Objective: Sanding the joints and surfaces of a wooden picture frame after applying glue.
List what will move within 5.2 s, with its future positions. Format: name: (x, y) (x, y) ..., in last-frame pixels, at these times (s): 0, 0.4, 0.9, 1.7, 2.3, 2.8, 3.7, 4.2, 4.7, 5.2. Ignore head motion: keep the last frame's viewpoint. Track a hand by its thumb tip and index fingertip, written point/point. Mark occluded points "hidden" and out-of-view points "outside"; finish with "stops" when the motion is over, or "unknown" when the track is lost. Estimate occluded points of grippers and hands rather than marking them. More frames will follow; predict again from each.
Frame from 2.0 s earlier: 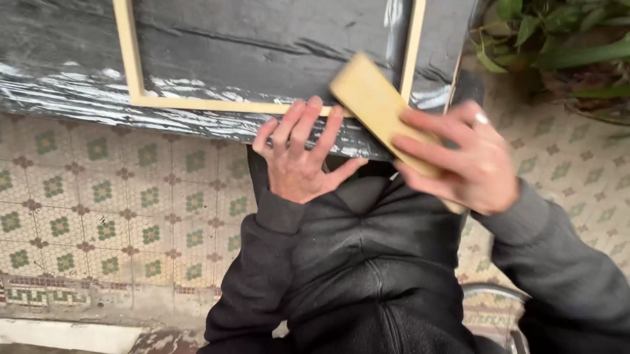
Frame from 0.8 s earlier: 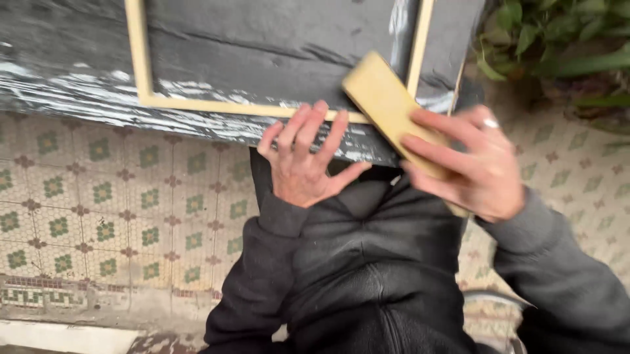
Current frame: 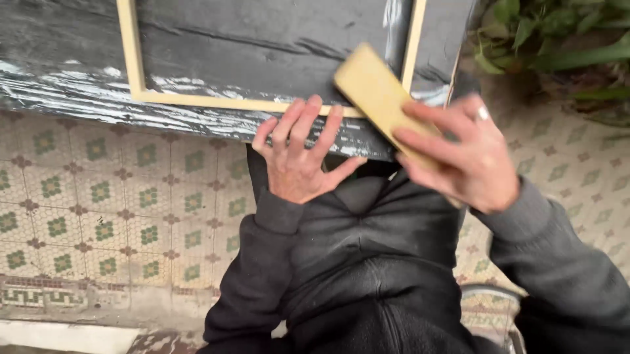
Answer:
yellow sanding block: (394, 118) (419, 119) (386, 110) (418, 78) (405, 89) (436, 98) (427, 91) (401, 132) (378, 130) (554, 155)
light wooden picture frame: (271, 44) (280, 39) (267, 50) (265, 50) (268, 55) (277, 49) (267, 51) (267, 48) (257, 50) (287, 30)
left hand: (365, 152)/(339, 108) (367, 153)/(339, 105) (364, 155)/(338, 109) (359, 154)/(332, 108) (360, 159)/(334, 110) (360, 159)/(334, 113) (358, 167)/(330, 119) (357, 162)/(331, 115) (358, 164)/(331, 120) (411, 63)/(381, 11)
right hand: (417, 156)/(412, 128) (428, 149)/(426, 122) (412, 150)/(410, 122) (404, 129)/(407, 100) (405, 142)/(409, 112) (415, 146)/(419, 114) (412, 147)/(414, 116) (419, 158)/(417, 131) (414, 170)/(409, 142) (541, 189)/(563, 158)

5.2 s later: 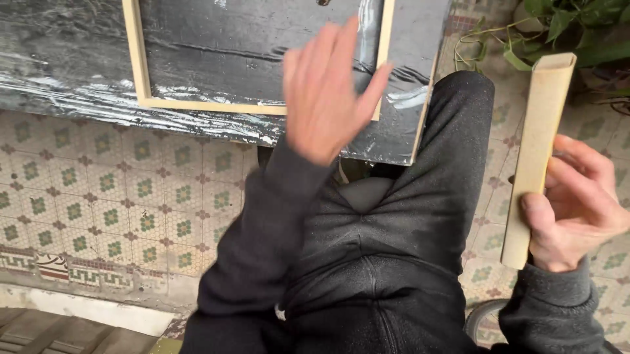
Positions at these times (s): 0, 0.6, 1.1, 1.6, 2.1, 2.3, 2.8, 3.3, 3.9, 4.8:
yellow sanding block: (537, 157) (477, 154) (385, 128) (365, 118) (389, 107) (389, 129) (366, 139) (366, 112) (359, 119) (355, 123)
light wooden picture frame: (261, 47) (308, 79) (291, 87) (286, 96) (290, 83) (293, 74) (290, 78) (291, 84) stops
left hand: (385, 70)/(349, 23) (325, 155)/(329, 126) (341, 162)/(320, 124) (341, 164)/(320, 131) (339, 160)/(321, 132) (342, 161)/(323, 131) (342, 160)/(322, 131) stops
right hand: (523, 193)/(547, 160) (473, 184)/(491, 155) (386, 161)/(384, 130) (376, 158)/(374, 126) (391, 153)/(384, 123) (392, 171)/(387, 136) (384, 171)/(380, 138) (391, 161)/(384, 124) (386, 166)/(382, 133) (380, 163)/(376, 131)

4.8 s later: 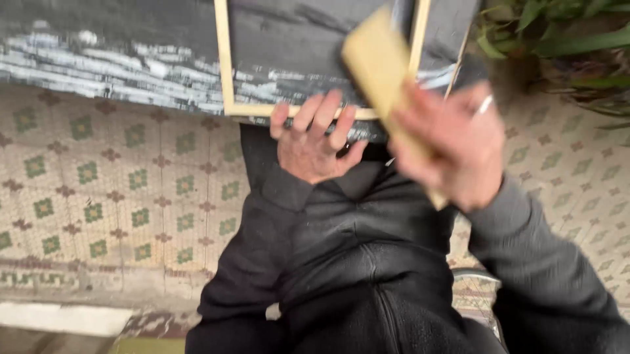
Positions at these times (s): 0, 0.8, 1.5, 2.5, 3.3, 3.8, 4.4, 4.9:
yellow sanding block: (396, 98) (446, 81) (400, 104) (431, 107) (394, 109) (440, 77) (433, 79) (431, 102)
light wooden picture frame: (319, 47) (326, 37) (327, 37) (324, 11) (316, 36) (321, 40) (315, 42) (317, 17)
left hand: (364, 140)/(351, 109) (364, 137)/(353, 105) (369, 134)/(356, 101) (366, 129)/(352, 95) (364, 132)/(351, 100) (359, 140)/(348, 106) (358, 141)/(347, 107) (360, 136)/(346, 101)
right hand: (416, 143)/(422, 108) (431, 139)/(437, 100) (419, 144)/(427, 109) (423, 147)/(426, 115) (418, 150)/(422, 112) (425, 140)/(437, 106) (424, 138)/(435, 107) (421, 149)/(424, 118)

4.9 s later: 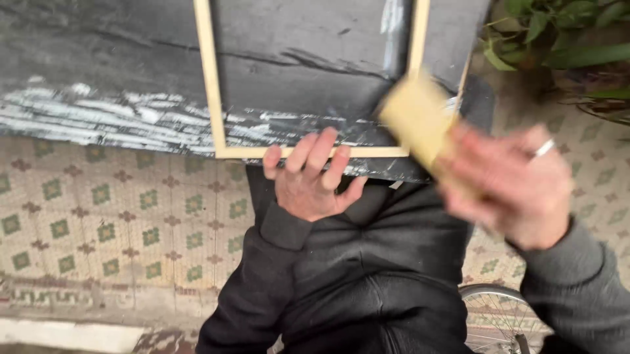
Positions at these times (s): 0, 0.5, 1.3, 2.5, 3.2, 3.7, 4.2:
yellow sanding block: (433, 143) (398, 169) (562, 206) (438, 148) outside outside outside
light wooden picture frame: (313, 64) (312, 73) (310, 92) (326, 19) (325, 23) (330, 29) (330, 18)
left hand: (363, 174)/(346, 144) (365, 175)/(347, 146) (360, 178)/(342, 154) (393, 179)/(387, 143) (397, 179)/(389, 146) (398, 183)/(392, 153) (399, 183)/(393, 151)
right hand: (426, 190)/(427, 160) (416, 194)/(419, 163) (547, 226)/(541, 183) (420, 167)/(429, 116) outside outside outside

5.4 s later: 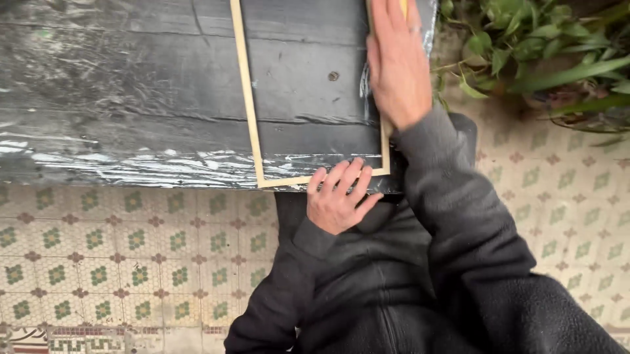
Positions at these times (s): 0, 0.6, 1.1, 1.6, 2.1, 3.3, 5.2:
yellow sanding block: (392, 25) (392, 122) (394, 56) (388, 67) (389, 77) (388, 90) (501, 162)
light wooden picture frame: (311, 79) (315, 77) (314, 86) (307, 87) (303, 103) (311, 83) (289, 67)
left hand: (377, 192)/(368, 169) (378, 192)/(366, 168) (377, 191)/(367, 167) (376, 186)/(364, 161) (370, 187)/(358, 164) (374, 189)/(363, 163) outside
right hand: (378, 62)/(379, 12) (379, 131)/(377, 88) (378, 74)/(379, 38) (383, 102)/(377, 61) (378, 100)/(373, 66) (374, 104)/(374, 61) (494, 168)/(521, 135)

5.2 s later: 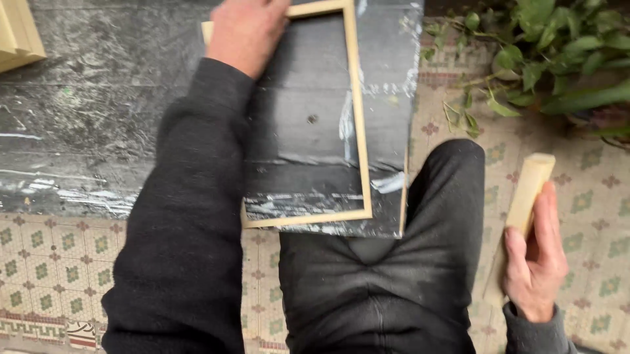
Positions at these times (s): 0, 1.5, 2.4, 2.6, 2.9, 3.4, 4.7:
yellow sanding block: (522, 221) (397, 210) (402, 151) (405, 216) (397, 178) (398, 185) (398, 152)
light wooden picture frame: (290, 116) (288, 152) (283, 149) (293, 149) (285, 147) (293, 148) (281, 145)
left hand: (273, 21)/(267, 15) (381, 227)/(371, 211) (383, 231)/(370, 214) (384, 229)/(372, 213) (380, 229)/(368, 212) stops
right hand: (515, 227)/(546, 192) (388, 216)/(387, 185) (393, 178)/(393, 143) (394, 212)/(392, 178) (389, 194)/(386, 162) (386, 192)/(382, 160) (387, 172)/(384, 136)

